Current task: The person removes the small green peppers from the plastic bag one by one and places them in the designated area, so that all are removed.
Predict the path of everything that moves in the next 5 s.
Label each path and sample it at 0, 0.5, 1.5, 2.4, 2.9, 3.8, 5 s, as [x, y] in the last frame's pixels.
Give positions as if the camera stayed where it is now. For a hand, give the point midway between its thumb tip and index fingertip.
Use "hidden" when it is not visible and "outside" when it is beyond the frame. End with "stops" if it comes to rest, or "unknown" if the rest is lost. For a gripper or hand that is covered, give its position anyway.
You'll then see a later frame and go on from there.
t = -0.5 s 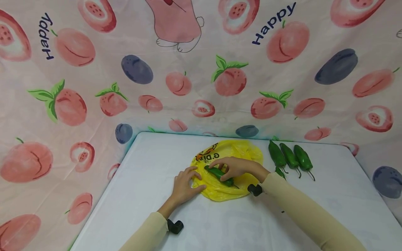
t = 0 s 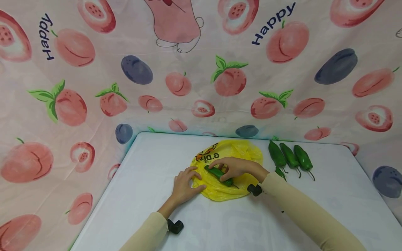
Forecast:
small green pepper: [220, 176] [219, 175] [220, 172] [223, 163] [227, 160] [251, 164] [284, 177]
right hand: [216, 173] [215, 173] [216, 171] [218, 161] [224, 159] [248, 162] [280, 174]

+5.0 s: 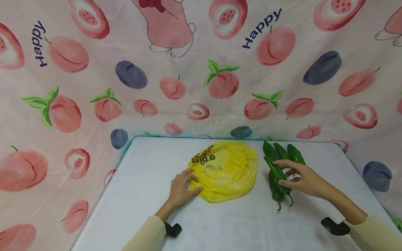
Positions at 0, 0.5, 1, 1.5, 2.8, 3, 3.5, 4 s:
small green pepper: [279, 176] [292, 184] [295, 185] [294, 186] stops
right hand: [275, 173] [289, 177] [293, 177] [292, 179] stops

